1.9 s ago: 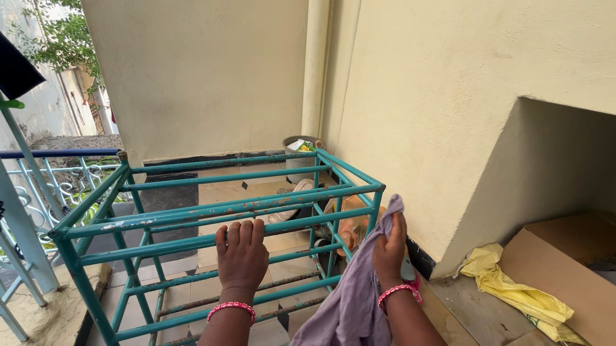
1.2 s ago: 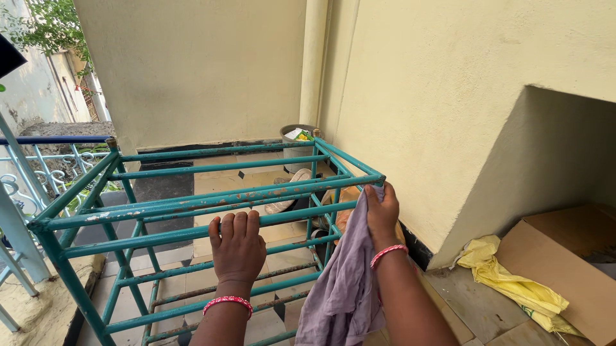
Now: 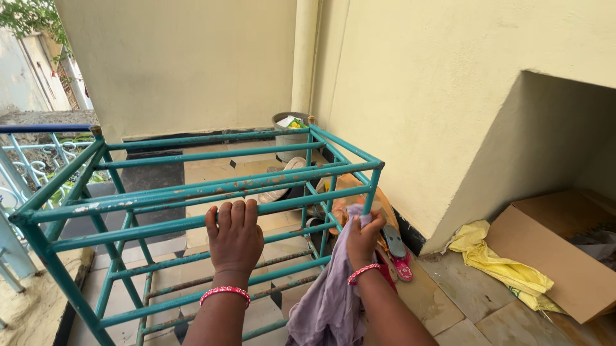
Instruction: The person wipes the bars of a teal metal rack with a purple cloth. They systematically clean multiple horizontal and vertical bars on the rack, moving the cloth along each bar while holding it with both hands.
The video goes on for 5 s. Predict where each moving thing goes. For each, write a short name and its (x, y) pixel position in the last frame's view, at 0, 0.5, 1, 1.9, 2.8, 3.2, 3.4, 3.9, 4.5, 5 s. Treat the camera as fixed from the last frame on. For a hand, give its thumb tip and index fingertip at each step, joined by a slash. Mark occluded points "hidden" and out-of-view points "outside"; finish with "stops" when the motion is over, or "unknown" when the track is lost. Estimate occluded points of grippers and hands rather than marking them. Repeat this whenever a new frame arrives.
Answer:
purple cloth: (329, 293) (323, 302) (330, 289) (323, 316) (292, 295) (296, 301) (296, 302) (314, 303) (293, 318) (257, 343)
left hand: (247, 220)/(250, 203) (247, 219)/(250, 206) (249, 218)/(251, 203) (246, 224)/(250, 203) (295, 266)/(299, 239) (328, 256)/(326, 228) (340, 250)/(337, 222) (350, 258)/(346, 227) (268, 327)/(260, 284) (256, 309)/(240, 273)
right hand: (356, 217)/(372, 212) (349, 243)/(363, 237) (356, 221)/(370, 214) (334, 255)/(332, 254) (257, 288)/(246, 284) (263, 283)/(249, 278) (282, 279)/(260, 269) (272, 286)/(269, 264) (300, 268)/(294, 250) (263, 255)/(255, 249)

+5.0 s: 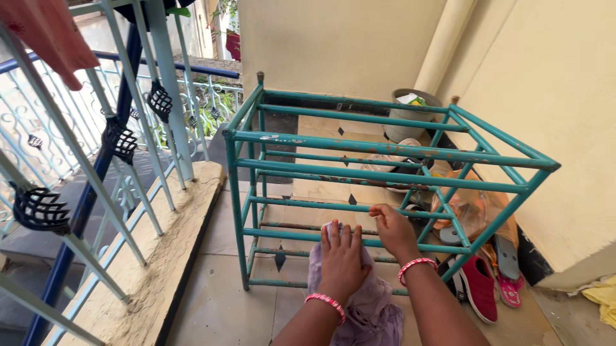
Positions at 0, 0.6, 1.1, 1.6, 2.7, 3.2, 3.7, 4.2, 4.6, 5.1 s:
purple cloth: (358, 293) (283, 291) (275, 280) (227, 254) (253, 288) (242, 253) (228, 265) (227, 226) (251, 221) (245, 239)
left hand: (363, 264)/(356, 226) (296, 230)/(295, 224) (250, 241)/(257, 219) (240, 155)/(220, 141) (248, 214)/(236, 204) (218, 173)/(227, 174) (256, 199)/(258, 197) (208, 188)/(220, 182) (264, 189)/(264, 189) (258, 191)/(261, 190)
right hand: (379, 218)/(371, 210) (377, 228)/(370, 234) (377, 228)/(371, 236) (377, 225)/(369, 234) (379, 226)/(372, 233) (382, 224)/(375, 231) stops

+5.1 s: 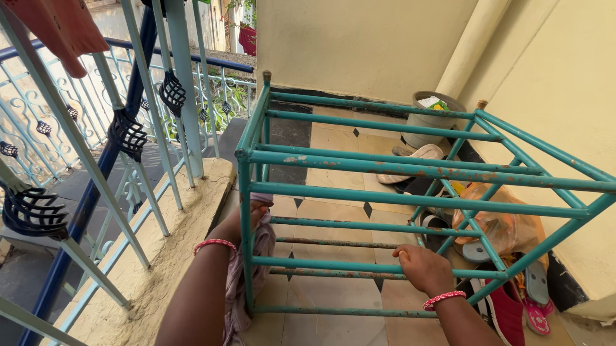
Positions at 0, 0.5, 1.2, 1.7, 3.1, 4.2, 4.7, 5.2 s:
purple cloth: (248, 259) (235, 276) (230, 284) (220, 285) (222, 312) (224, 311) (228, 306) (242, 339)
left hand: (265, 207)/(268, 206) (244, 228)/(254, 231) (254, 253)/(247, 233) (253, 284)/(248, 268) (262, 278)/(259, 276) (260, 276)/(249, 271) (263, 264)/(243, 262) (314, 329)/(307, 318)

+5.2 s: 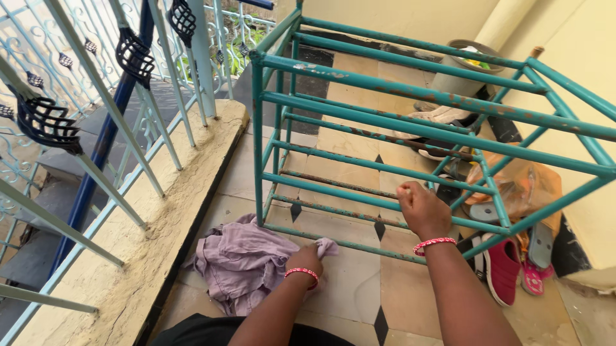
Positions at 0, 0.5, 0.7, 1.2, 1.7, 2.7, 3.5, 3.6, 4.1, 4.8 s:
purple cloth: (250, 261) (407, 300) (460, 316) (457, 272) (450, 282) (443, 283) (422, 303) (425, 307) (458, 297) (432, 309)
left hand: (316, 260)/(311, 251) (428, 249)/(415, 240) (418, 218)/(410, 191) (398, 221)/(378, 216) (402, 220)/(382, 216) (400, 219)/(380, 216) (396, 217)/(379, 215) stops
right hand: (399, 191)/(402, 191) (464, 273)/(461, 276) (561, 285)/(561, 296) (499, 241)/(516, 237) (483, 239)/(505, 230) (473, 244)/(509, 244) (443, 271)/(462, 259) (447, 283)/(462, 267) (503, 247)/(525, 236) (443, 276)/(472, 266)

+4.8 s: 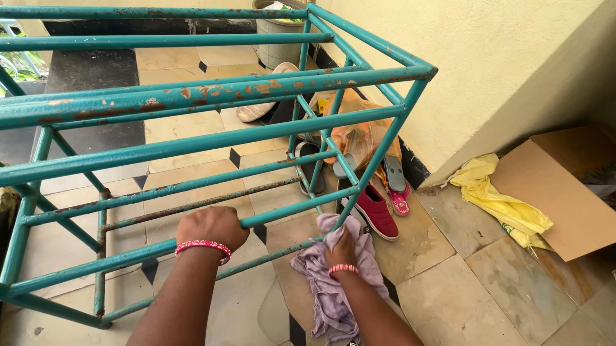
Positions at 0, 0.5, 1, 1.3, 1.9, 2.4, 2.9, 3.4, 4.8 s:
purple cloth: (332, 277) (333, 287) (196, 297) (213, 306) (202, 299) (230, 284) (260, 296) (231, 301) (283, 284)
left hand: (243, 227)/(231, 227) (135, 265)/(91, 266) (24, 254)/(23, 244) (16, 256)/(28, 250) (11, 251)/(12, 238) (18, 248)/(17, 235) (18, 250)/(19, 237) (22, 253)/(22, 241) (21, 259)/(20, 245)
right hand: (331, 239)/(349, 218) (309, 253)/(305, 234) (93, 296)/(96, 266) (142, 308)/(137, 288) (112, 327)/(109, 295) (138, 312)/(138, 308) (214, 275)/(206, 277) (163, 299)/(147, 289) (251, 277)/(235, 253)

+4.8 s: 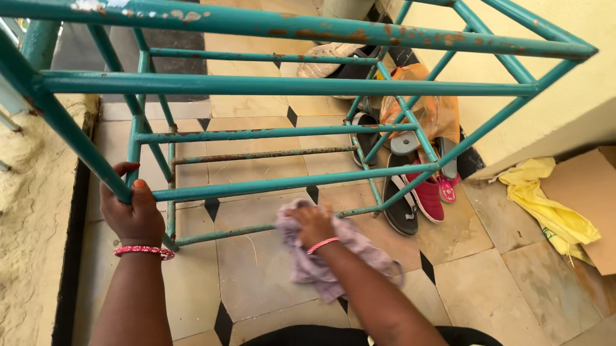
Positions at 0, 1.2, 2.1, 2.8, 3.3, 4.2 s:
purple cloth: (332, 252) (382, 257) (401, 264) (416, 264) (397, 262) (418, 258)
left hand: (139, 180)/(134, 167) (348, 175)/(328, 180) (348, 170)/(329, 177) (348, 168)/(329, 177) (348, 171)/(329, 180) (347, 171)/(328, 181)
right hand: (301, 240)/(290, 214) (325, 228)/(320, 211) (371, 225)/(380, 217) (367, 217)/(375, 209) (369, 214)/(373, 203) (392, 215)/(403, 198)

